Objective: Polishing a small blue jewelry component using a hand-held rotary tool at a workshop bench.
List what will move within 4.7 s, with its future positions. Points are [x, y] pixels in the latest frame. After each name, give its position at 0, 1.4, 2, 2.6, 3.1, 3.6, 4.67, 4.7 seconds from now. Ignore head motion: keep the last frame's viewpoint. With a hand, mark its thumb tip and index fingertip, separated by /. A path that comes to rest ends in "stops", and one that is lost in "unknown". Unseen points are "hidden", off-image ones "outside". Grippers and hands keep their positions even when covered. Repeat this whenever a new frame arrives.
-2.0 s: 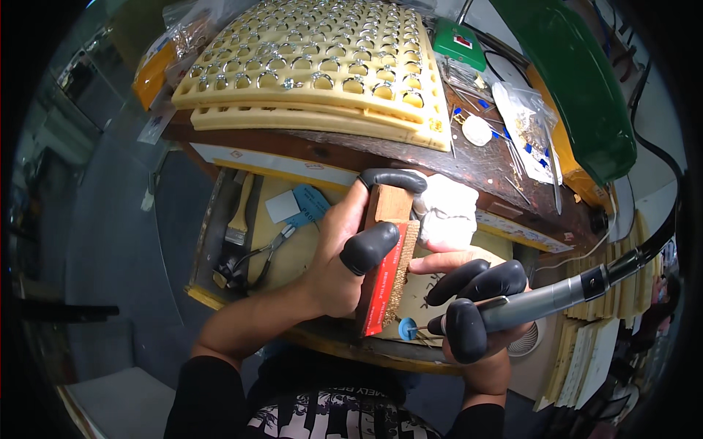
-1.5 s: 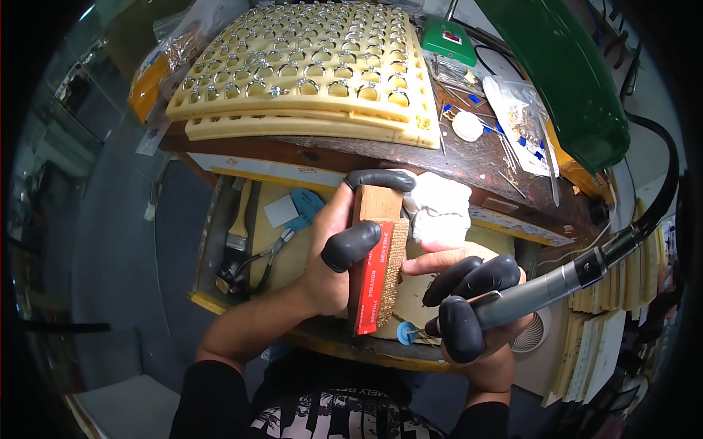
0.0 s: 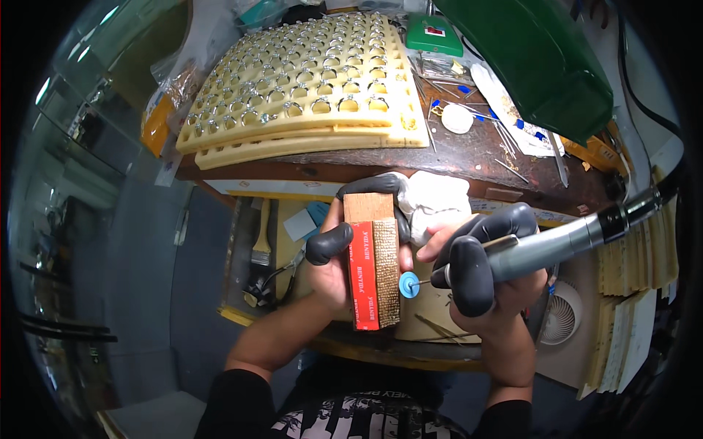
silver rotary handpiece with blue wheel: [534, 251] [526, 246] [527, 291] [528, 289] [532, 290] [531, 240] stops
left hand: [333, 222]/[375, 185] [333, 226]/[370, 183] [364, 218]/[390, 186] [381, 227]/[393, 186] [376, 232]/[389, 186] [339, 227]/[373, 181] [350, 227]/[372, 180] [349, 228]/[372, 180]
right hand: [451, 252]/[458, 232] [451, 260]/[438, 243] [469, 285]/[440, 294] [475, 297]/[442, 299] [530, 296]/[435, 293] [447, 243]/[450, 226] [438, 236]/[441, 238] [439, 236]/[441, 238]

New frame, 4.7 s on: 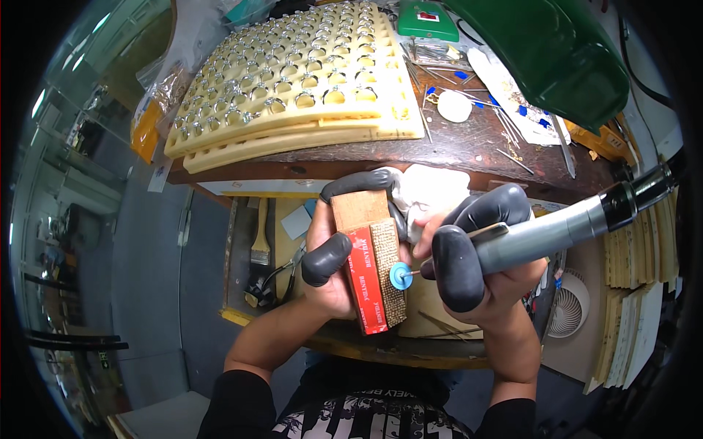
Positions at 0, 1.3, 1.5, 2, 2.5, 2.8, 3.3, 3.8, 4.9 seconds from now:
brown abrasive block with red label: [370, 261] [370, 261] [371, 260] [371, 261] [366, 261] [366, 264] [355, 264] [359, 263] [376, 263]
silver rotary handpiece with blue wheel: [533, 238] [532, 242] [531, 240] [529, 241] [531, 238] [538, 233] [548, 227] [539, 239] [539, 307]
left hand: [341, 229]/[366, 176] [335, 226]/[361, 174] [336, 228]/[362, 174] [336, 231]/[365, 172] [316, 221]/[361, 173] [313, 216]/[368, 181] [309, 204]/[378, 210] [319, 197]/[377, 196] [364, 199]/[395, 187]
right hand: [437, 236]/[440, 238] [434, 243]/[435, 236] [435, 235]/[438, 233] [433, 231]/[442, 241] [436, 237]/[445, 242] [449, 237]/[450, 239] [452, 222]/[450, 231] [425, 234]/[447, 234] [463, 365]/[455, 313]

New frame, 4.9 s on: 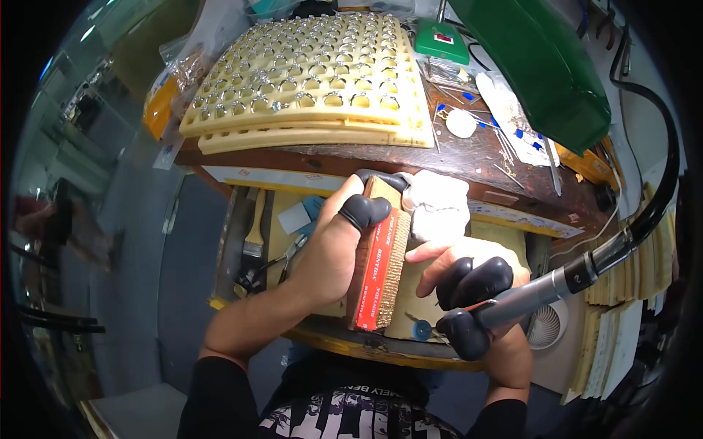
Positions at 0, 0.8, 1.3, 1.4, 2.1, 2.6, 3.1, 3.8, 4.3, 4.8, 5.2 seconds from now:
silver rotary handpiece with blue wheel: [525, 300] [518, 297] [519, 278] [520, 281] [516, 284] [572, 327] [546, 265] [521, 268] [516, 267] stops
left hand: [375, 196]/[400, 188] [390, 208]/[400, 204] [386, 210]/[400, 203] [381, 203]/[401, 197] [364, 203]/[395, 189] [330, 194]/[392, 222] [339, 208]/[391, 207] [371, 232]/[389, 193] stops
right hand: [459, 349]/[449, 304] [440, 323]/[444, 302] [434, 309]/[449, 302] [435, 309]/[452, 302] [431, 322]/[448, 304] [545, 336]/[498, 334] [449, 273]/[461, 256] [418, 263]/[433, 247] [415, 262]/[431, 250] [413, 265]/[432, 252] [422, 256]/[439, 244]

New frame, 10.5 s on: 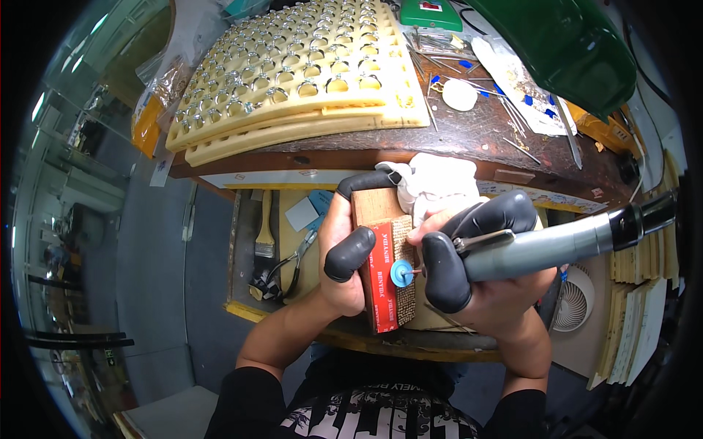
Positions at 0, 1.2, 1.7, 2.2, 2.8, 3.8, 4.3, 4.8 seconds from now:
silver rotary handpiece with blue wheel: [538, 248] [536, 247] [533, 247] [529, 245] [539, 234] [538, 233] [537, 240] [533, 243]
left hand: [366, 228]/[384, 172] [370, 232]/[383, 173] [370, 232]/[381, 174] [365, 235]/[381, 173] [349, 221]/[378, 173] [352, 227]/[376, 168] [350, 224]/[383, 172] [359, 226]/[383, 173]
right hand: [427, 238]/[443, 238] [423, 236]/[435, 235] [428, 238]/[438, 233] [422, 241]/[441, 236] [414, 250]/[439, 245] [418, 242]/[441, 238] [415, 249]/[439, 232] [414, 247]/[437, 232]

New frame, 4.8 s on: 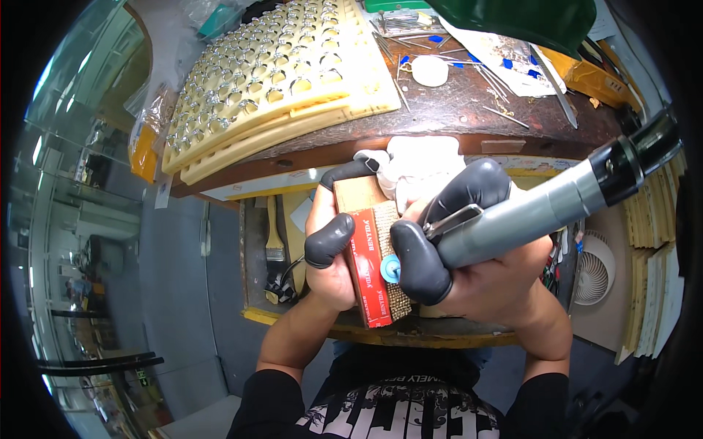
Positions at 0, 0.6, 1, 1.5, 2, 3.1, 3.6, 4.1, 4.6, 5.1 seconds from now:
right hand: [396, 234]/[416, 215] [400, 240]/[419, 219] [400, 242]/[419, 220] [404, 241]/[421, 222] [404, 234]/[422, 220] [406, 231]/[423, 219] [394, 237]/[421, 232] stops

